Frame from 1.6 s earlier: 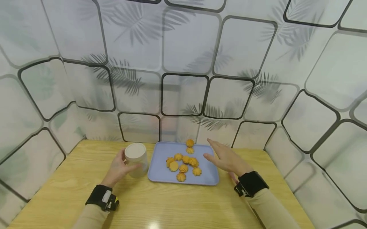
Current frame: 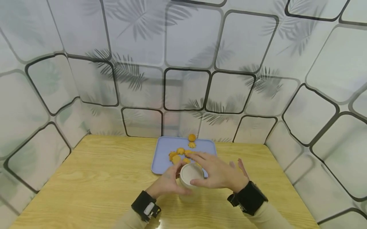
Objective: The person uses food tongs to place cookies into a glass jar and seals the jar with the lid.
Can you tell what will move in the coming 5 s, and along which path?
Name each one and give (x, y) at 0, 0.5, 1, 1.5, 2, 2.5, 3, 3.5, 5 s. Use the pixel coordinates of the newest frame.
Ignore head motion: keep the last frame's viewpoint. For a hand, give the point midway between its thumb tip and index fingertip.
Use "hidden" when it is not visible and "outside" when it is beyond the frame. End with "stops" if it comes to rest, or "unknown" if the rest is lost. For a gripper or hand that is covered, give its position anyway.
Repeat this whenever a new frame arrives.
right hand: (188, 167) (184, 176) (185, 178) (182, 178) (181, 177) (180, 177) (182, 181) (182, 182) (181, 175)

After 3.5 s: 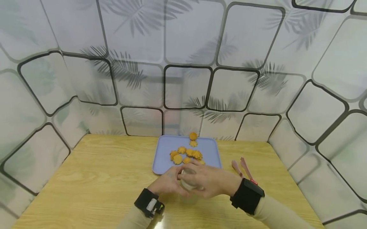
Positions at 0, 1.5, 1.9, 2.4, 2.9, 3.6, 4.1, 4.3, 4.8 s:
round white jar lid: (191, 179) (190, 177) (190, 176) (190, 175) (189, 176) (190, 175) (190, 175) (190, 175) (207, 170)
right hand: (184, 184) (183, 177) (181, 171) (180, 177) (179, 184) (182, 170) (183, 175) (183, 177) (201, 168)

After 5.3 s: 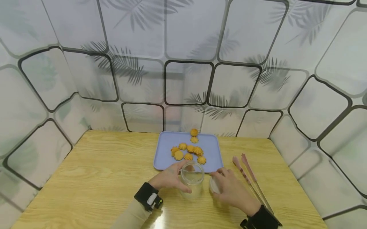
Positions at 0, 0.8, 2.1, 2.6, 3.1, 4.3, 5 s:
pink-tipped food tongs: (251, 180) (251, 180) (251, 178) (245, 166) (225, 170) (218, 171) (218, 171)
right hand: (211, 183) (212, 188) (246, 173) (243, 164) (227, 170) (220, 172) (221, 173)

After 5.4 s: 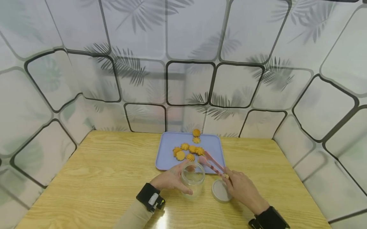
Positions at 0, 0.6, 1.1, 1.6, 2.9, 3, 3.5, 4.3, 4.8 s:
golden flower-shaped cookie: (203, 158) (195, 157) (196, 156) (195, 156) (196, 151) (196, 150) (198, 148) (195, 153) (193, 157)
right hand: (223, 173) (219, 172) (215, 171) (215, 169) (217, 170) (218, 170) (222, 170) (221, 175) (220, 179)

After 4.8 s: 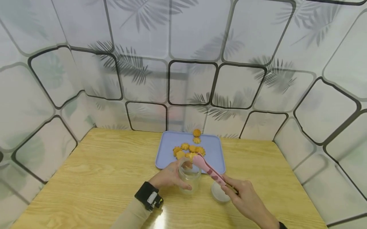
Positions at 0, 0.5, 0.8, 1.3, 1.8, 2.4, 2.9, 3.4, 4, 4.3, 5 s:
pink-tipped food tongs: (218, 178) (216, 181) (215, 181) (214, 180) (214, 181) (214, 181) (216, 176) (219, 165) (218, 163) (218, 164) (214, 162)
golden flower-shaped cookie: (193, 156) (190, 161) (189, 162) (187, 163) (186, 166) (186, 182) stops
right hand: (220, 180) (218, 183) (218, 183) (217, 182) (216, 183) (216, 183) (218, 179) (221, 168) (222, 166) (222, 165) (218, 162)

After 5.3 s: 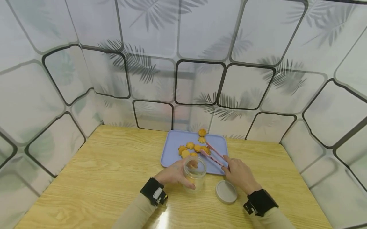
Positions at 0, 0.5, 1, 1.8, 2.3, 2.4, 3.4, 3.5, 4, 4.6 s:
pink-tipped food tongs: (220, 162) (220, 162) (223, 163) (225, 167) (223, 168) (223, 168) (222, 170) (220, 171) (217, 177) (216, 179)
golden flower-shaped cookie: (205, 149) (205, 149) (206, 149) (206, 151) (204, 152) (204, 152) (200, 153) (199, 154) (194, 159) (192, 163)
right hand: (223, 162) (223, 163) (226, 163) (227, 167) (226, 169) (226, 170) (227, 174) (226, 175) (223, 180) (222, 183)

